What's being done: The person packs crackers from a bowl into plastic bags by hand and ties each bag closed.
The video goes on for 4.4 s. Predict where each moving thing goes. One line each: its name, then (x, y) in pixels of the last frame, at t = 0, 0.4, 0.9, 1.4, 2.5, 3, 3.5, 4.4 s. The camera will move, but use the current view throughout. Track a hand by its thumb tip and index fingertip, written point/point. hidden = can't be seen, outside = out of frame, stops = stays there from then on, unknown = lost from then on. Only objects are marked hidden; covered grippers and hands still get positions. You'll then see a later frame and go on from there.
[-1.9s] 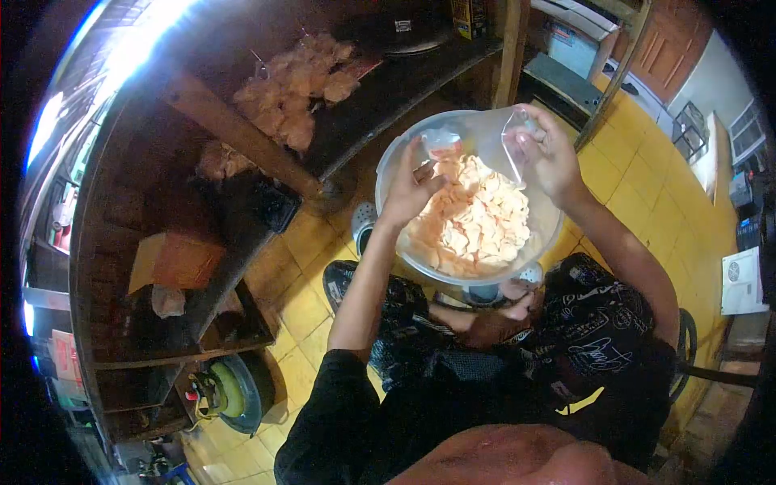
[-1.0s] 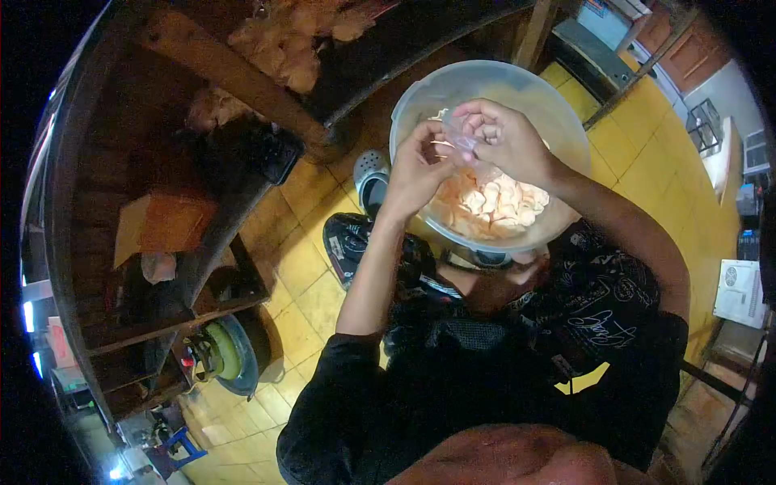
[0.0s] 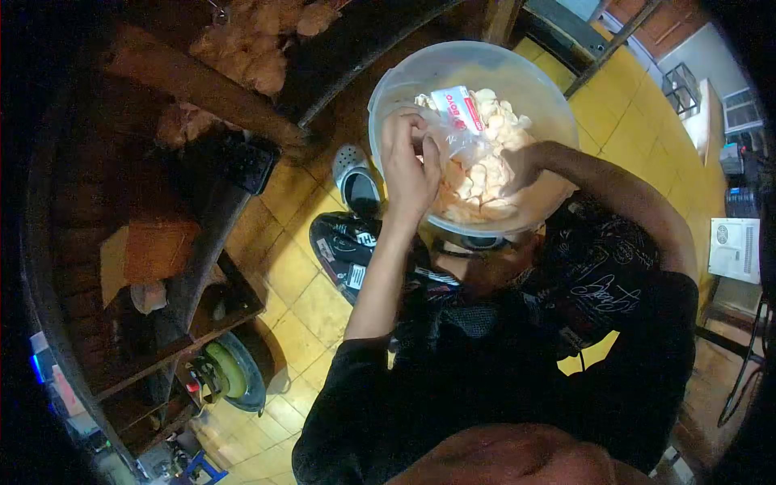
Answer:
small clear plastic bag: (453, 143) (452, 150) (451, 158) (443, 159) (462, 154) (453, 154) (456, 148) (446, 146)
handful of pale crackers: hidden (475, 189) (464, 200) (464, 202) (469, 140) (458, 143) hidden hidden
left hand: (425, 135)/(422, 123) (425, 145)/(437, 141) (430, 144)/(438, 136) (421, 136)/(429, 135) (466, 154)/(462, 126) (450, 143)/(449, 120) (449, 140)/(449, 124) (421, 152)/(427, 139)
right hand: (502, 196)/(505, 153) (485, 206)/(486, 172) (474, 215)/(473, 207) (468, 217)/(454, 205) (464, 153)/(459, 140) (467, 162)/(438, 133) (461, 141)/(450, 127) (458, 169)/(456, 149)

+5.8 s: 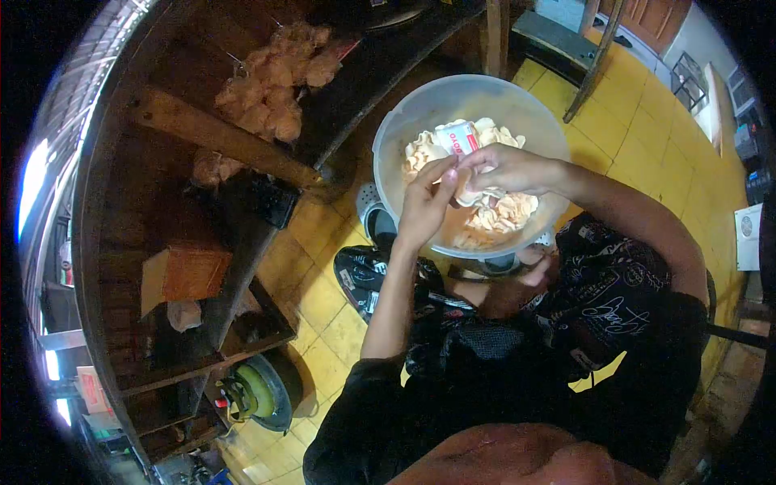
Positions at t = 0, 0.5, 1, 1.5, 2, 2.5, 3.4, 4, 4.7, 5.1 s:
small clear plastic bag: (464, 187) (466, 186) (463, 186) (454, 180) (451, 179) (448, 181) (467, 211) (465, 216) (460, 155) (416, 178)
handful of pale crackers: (475, 186) (478, 175) (465, 184) (451, 168) hidden hidden hidden hidden hidden hidden
left hand: (452, 168)/(456, 159) (456, 180)/(464, 167) (453, 187)/(453, 173) (454, 177)/(446, 165) (436, 172)/(438, 167) (439, 180)/(445, 170) (439, 363)/(465, 333) (450, 449)/(470, 427) (335, 259)/(367, 215) (425, 173)/(456, 170)
right hand: (468, 187)/(455, 182) (467, 194)/(469, 174) (465, 176)/(454, 174) (456, 179)/(459, 175) (461, 182)/(450, 168) (450, 177)/(454, 168) (470, 201)/(464, 193) (468, 208)/(470, 200) (466, 138)/(455, 125) (461, 225)/(438, 214)

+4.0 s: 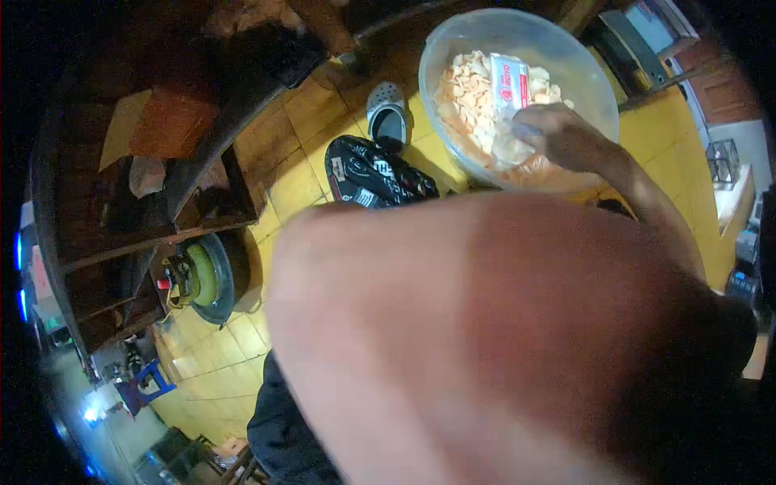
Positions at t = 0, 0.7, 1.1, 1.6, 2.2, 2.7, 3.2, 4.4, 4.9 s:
small clear plastic bag: (512, 143) (543, 82) (493, 78) (472, 59) (408, 69) (377, 61) (510, 127) stops
left hand: (532, 422)/(558, 392) (457, 85)/(469, 72) (498, 80)/(532, 92) (473, 71)/(507, 72) (459, 68)/(473, 99) (433, 68)/(456, 64) (482, 105)/(471, 112) (479, 83)/(475, 63) (495, 94)/(492, 77)
right hand: (521, 136)/(523, 131) (557, 69)/(549, 53) (524, 147)/(510, 123) (509, 128)/(472, 92) (506, 70)/(510, 84) (506, 52)/(499, 63) (508, 107)/(495, 93) (497, 73)/(486, 31) (504, 70)/(501, 30)

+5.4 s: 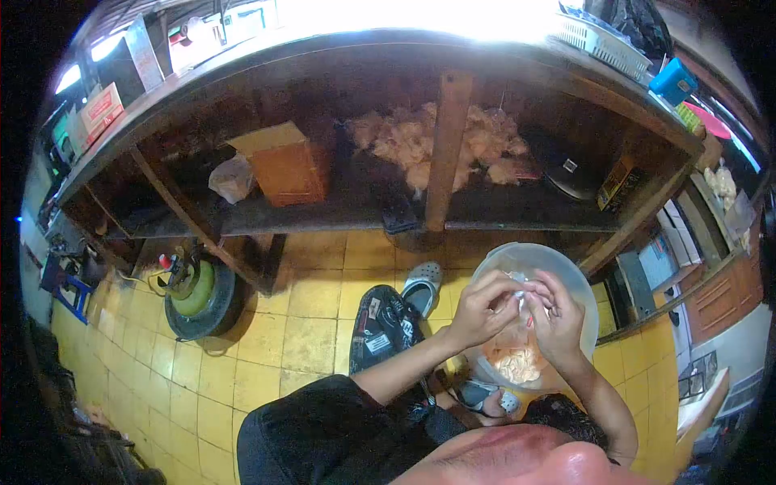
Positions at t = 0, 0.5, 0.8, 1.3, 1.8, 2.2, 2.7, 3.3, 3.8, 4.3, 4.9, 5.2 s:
left hand: (516, 299)/(517, 289) (521, 308)/(526, 298) (529, 304)/(529, 295) (530, 305)/(529, 292) (525, 319)/(523, 304) (530, 318)/(527, 310) (523, 305)/(519, 299) (532, 312)/(537, 295) (532, 322)/(535, 310) (505, 274)/(508, 257) (509, 303)/(509, 295) (509, 300)/(510, 294)
right hand: (529, 297)/(536, 273) (526, 306)/(535, 283) (534, 300)/(548, 281) (539, 294)/(547, 274) (528, 310)/(541, 291) (532, 319)/(545, 299) (531, 313)/(533, 306) (542, 307)/(544, 306) (553, 308)/(545, 313) (511, 369)/(506, 350) (494, 380)/(487, 371) (494, 376)/(492, 373)

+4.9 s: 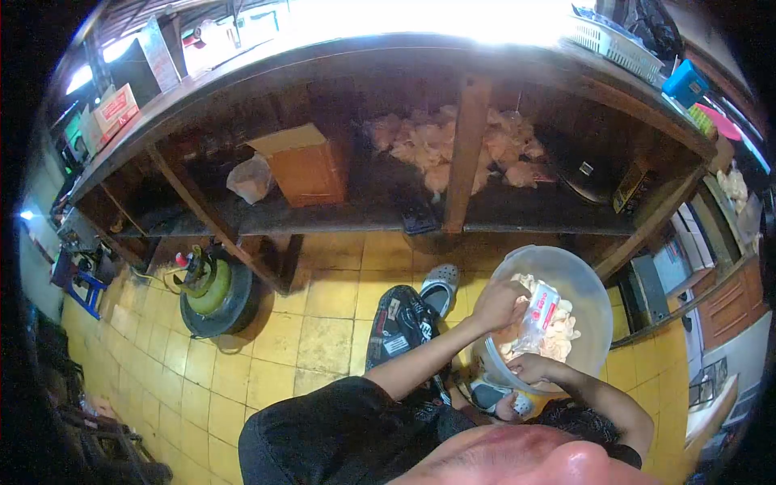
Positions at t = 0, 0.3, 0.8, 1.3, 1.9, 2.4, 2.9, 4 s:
single pale curved cracker: hidden hidden hidden (560, 301) (568, 302) (586, 340) (573, 416) hidden
right hand: (509, 382)/(503, 373) (509, 378)/(507, 375) (516, 380)/(511, 369) (553, 316)/(551, 298) (560, 307)/(557, 297) (616, 381)/(576, 309) (614, 424)/(573, 401) (630, 413)/(642, 365)

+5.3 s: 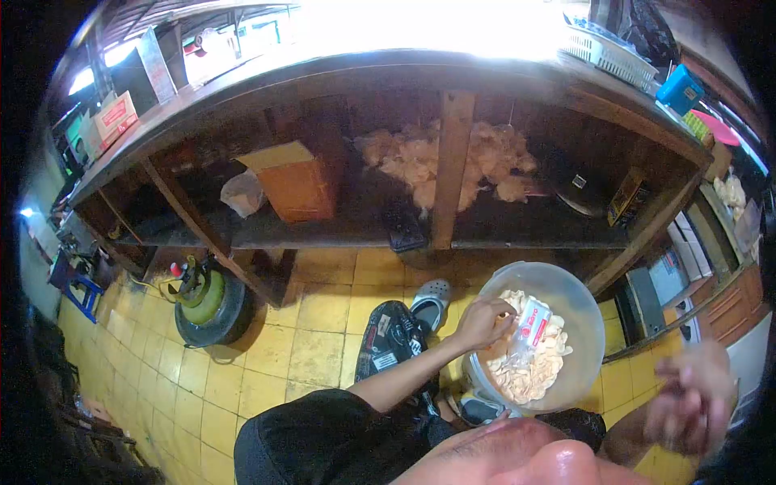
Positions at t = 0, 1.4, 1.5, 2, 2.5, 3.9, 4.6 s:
small clear plastic bag: hidden hidden hidden hidden (542, 302) (529, 317) (520, 310)
left hand: (512, 319)/(512, 315) (515, 323)/(516, 311) (516, 325)/(517, 311) (515, 325)/(517, 315) (507, 300)/(513, 292) (530, 322)/(515, 318) (518, 308)/(520, 297)
right hand: (669, 418)/(687, 372) (519, 338)/(519, 335) (526, 326)/(522, 324) (531, 312)/(532, 311) (567, 289)/(564, 278) (531, 311)/(538, 308) (531, 322)/(528, 307)

